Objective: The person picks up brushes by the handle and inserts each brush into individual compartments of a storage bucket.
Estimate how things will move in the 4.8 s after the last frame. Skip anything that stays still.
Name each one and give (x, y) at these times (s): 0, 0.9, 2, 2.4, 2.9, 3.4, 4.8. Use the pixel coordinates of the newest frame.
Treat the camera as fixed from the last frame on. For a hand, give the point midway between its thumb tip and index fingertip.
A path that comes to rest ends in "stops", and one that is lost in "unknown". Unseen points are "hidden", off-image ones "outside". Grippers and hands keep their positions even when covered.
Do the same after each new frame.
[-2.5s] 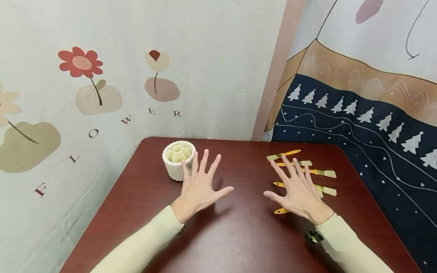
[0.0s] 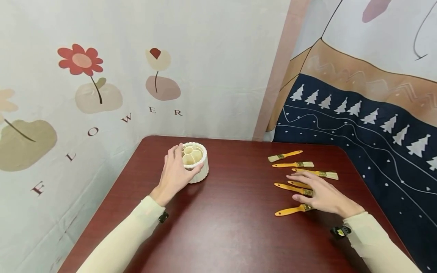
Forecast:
white ribbed storage bucket with compartments: (193, 162) (212, 166) (231, 171) stops
yellow-handled paintbrush: (300, 209) (300, 209) (299, 205) (300, 202) (297, 196) (290, 188) (276, 167)
left hand: (186, 155) (204, 160) (225, 166) (225, 167) (222, 166) stops
right hand: (285, 188) (292, 203) (293, 210) (294, 208) (292, 201) (288, 194) (273, 166)

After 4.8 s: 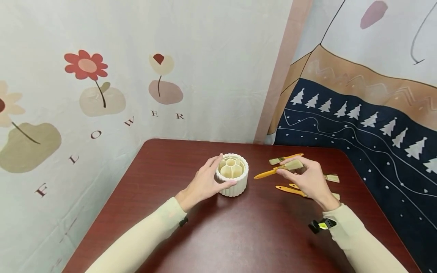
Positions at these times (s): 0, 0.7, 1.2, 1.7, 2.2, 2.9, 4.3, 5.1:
yellow-handled paintbrush: (278, 170) (261, 159) (249, 161) (243, 166) (237, 169) (236, 172) (236, 174) (226, 168)
right hand: (275, 168) (256, 155) (245, 158) (239, 162) (232, 166) (229, 174) (232, 175) (254, 165)

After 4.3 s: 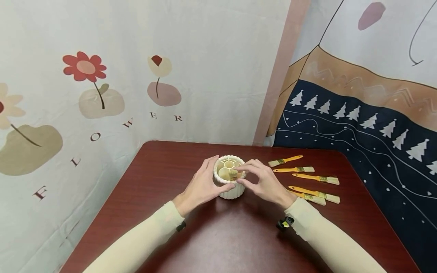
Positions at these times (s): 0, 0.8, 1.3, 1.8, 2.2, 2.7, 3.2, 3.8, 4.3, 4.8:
yellow-handled paintbrush: (233, 175) (219, 169) stops
right hand: (230, 177) (252, 167) (271, 161) (279, 160) (280, 159) (277, 158) (276, 159) (276, 161) stops

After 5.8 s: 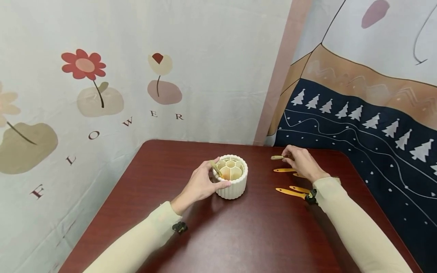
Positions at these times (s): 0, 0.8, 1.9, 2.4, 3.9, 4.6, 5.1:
yellow-handled paintbrush: (284, 158) (278, 155) (263, 162) (261, 163) (248, 164) (241, 167) (237, 170)
right hand: (278, 158) (274, 157) (258, 165) (255, 165) (240, 168) (233, 171) (231, 172)

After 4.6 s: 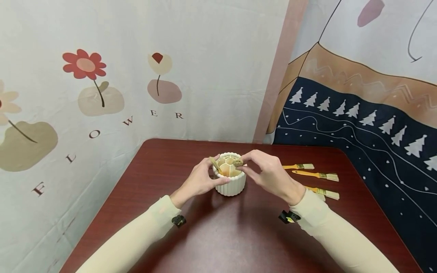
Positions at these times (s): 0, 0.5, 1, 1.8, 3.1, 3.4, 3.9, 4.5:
yellow-handled paintbrush: (240, 165) (236, 166) (234, 167) (233, 170) (229, 170) (231, 170) (225, 169) (225, 169)
right hand: (233, 168) (231, 169) (231, 170) (230, 174) (230, 175) (230, 175) (235, 173) (253, 170)

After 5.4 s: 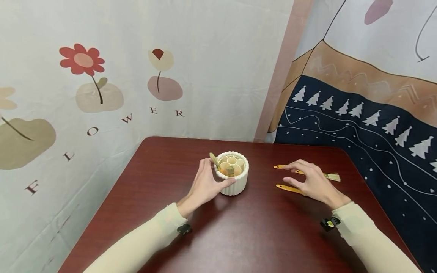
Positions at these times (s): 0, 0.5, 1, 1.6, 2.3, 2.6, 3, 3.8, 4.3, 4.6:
yellow-handled paintbrush: (298, 190) (298, 190) (298, 190) (298, 190) (310, 196) (311, 196) (316, 199) (312, 199) (306, 200) (303, 198)
right hand: (279, 175) (286, 182) (294, 190) (300, 194) (300, 196) (302, 196) (303, 197) (302, 199) (299, 197) (297, 194)

